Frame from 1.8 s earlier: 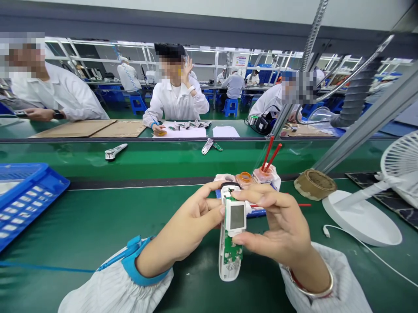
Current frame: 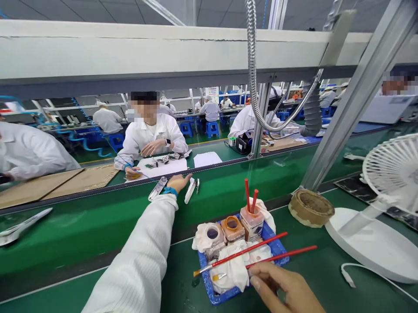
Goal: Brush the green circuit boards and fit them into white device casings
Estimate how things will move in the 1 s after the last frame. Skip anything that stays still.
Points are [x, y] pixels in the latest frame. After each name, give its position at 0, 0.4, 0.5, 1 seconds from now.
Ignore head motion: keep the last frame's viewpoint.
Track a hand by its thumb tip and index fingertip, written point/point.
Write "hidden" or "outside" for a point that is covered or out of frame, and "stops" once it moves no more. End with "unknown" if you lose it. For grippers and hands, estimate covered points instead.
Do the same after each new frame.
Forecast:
white device casing: [190, 190] [178, 194] stops
white device casing: [157, 188] [152, 193] [148, 194] [134, 229]
green circuit board with display: [168, 234] [168, 234] [163, 199] [128, 230]
red-handled brush: [240, 253] [240, 253] [240, 253] [264, 264]
left hand: [188, 175]/[185, 174] [157, 182]/[159, 183] [154, 186]/[156, 188] [139, 216]/[142, 207]

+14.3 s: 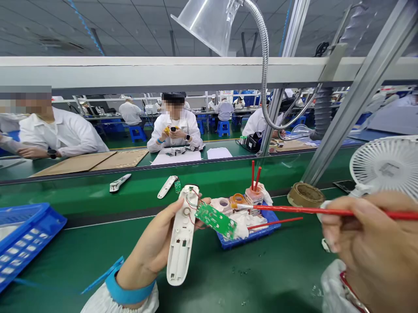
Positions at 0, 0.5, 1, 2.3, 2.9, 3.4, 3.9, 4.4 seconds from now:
white device casing: [182, 235] [188, 231] [197, 242] [201, 210] [205, 214] [208, 235] [205, 232] [173, 222]
green circuit board with display: [216, 221] [219, 226] [231, 241] [222, 225] [220, 225] [227, 222] [229, 228] [183, 217]
red-handled brush: [327, 211] [254, 216] stops
left hand: [188, 198]/[199, 194] [199, 202]/[197, 185] [208, 210]/[210, 193] [200, 215]/[214, 202] [213, 217]/[220, 202] [213, 220]/[220, 200] [212, 218]/[220, 203] [181, 202]/[184, 193]
right hand: [328, 199]/[330, 211] [262, 211]/[259, 215] [234, 220]/[220, 237] [215, 213]/[210, 215] [214, 211]/[215, 209] [220, 210]/[221, 204] [222, 216]/[220, 206] [187, 233]/[200, 208]

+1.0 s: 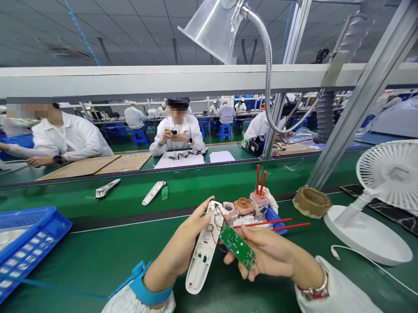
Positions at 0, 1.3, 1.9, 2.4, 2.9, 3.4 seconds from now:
white device casing: [204, 248] [206, 215] [211, 219] [214, 240] [211, 237] [179, 227]
green circuit board with display: [237, 247] [228, 230] [226, 231] [234, 227] [236, 234] [189, 222]
left hand: [214, 215]/[215, 198] [206, 220]/[220, 206] [219, 222]/[225, 207] [219, 225]/[225, 204] [218, 223]/[225, 208] [187, 206]/[189, 197]
right hand: [240, 225]/[226, 243] [221, 218]/[216, 220] [220, 216]/[220, 214] [226, 215]/[226, 208] [229, 221]/[226, 211] [193, 238]/[204, 213]

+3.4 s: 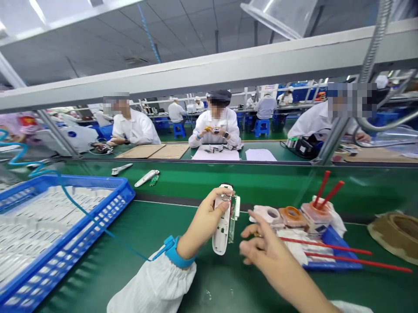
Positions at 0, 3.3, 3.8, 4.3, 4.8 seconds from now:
white device casing: [223, 220] [263, 226] [278, 242] [269, 229] [251, 206]
green circuit board with display: [233, 217] [277, 224] [288, 224] [291, 232] [283, 222]
left hand: [232, 201]/[233, 192] [229, 164]/[234, 171] [268, 209]/[243, 180] [264, 214]/[267, 199] [264, 209]/[267, 201]
right hand: [239, 236]/[247, 212] [258, 243]/[251, 250] [289, 291]/[261, 223] [291, 254]/[277, 217] [286, 247]/[273, 218]

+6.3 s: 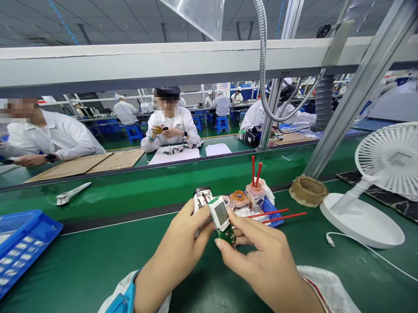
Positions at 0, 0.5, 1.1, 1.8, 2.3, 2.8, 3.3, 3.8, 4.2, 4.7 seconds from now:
white device casing: [204, 211] [206, 212] [205, 215] [208, 226] [209, 228] [210, 227] [213, 233] [212, 233] [212, 236] [213, 237]
green circuit board with display: [223, 221] [225, 218] [220, 221] [218, 221] [216, 223] [213, 221] [212, 224] stops
left hand: [211, 219]/[225, 211] [214, 220]/[223, 209] [211, 213]/[225, 212] [203, 206]/[198, 183] [204, 205]/[200, 184] [215, 212]/[202, 186] [213, 205]/[206, 186] [213, 206]/[206, 186] [213, 202]/[208, 187] [213, 200]/[208, 190]
right hand: [226, 237]/[221, 210] [225, 236]/[219, 223] [220, 238]/[221, 217] [218, 237]/[221, 215] [216, 240]/[219, 219] [218, 239]/[215, 219] [220, 233]/[216, 220] [219, 232]/[219, 224] [218, 229]/[217, 221] [217, 242]/[210, 248]

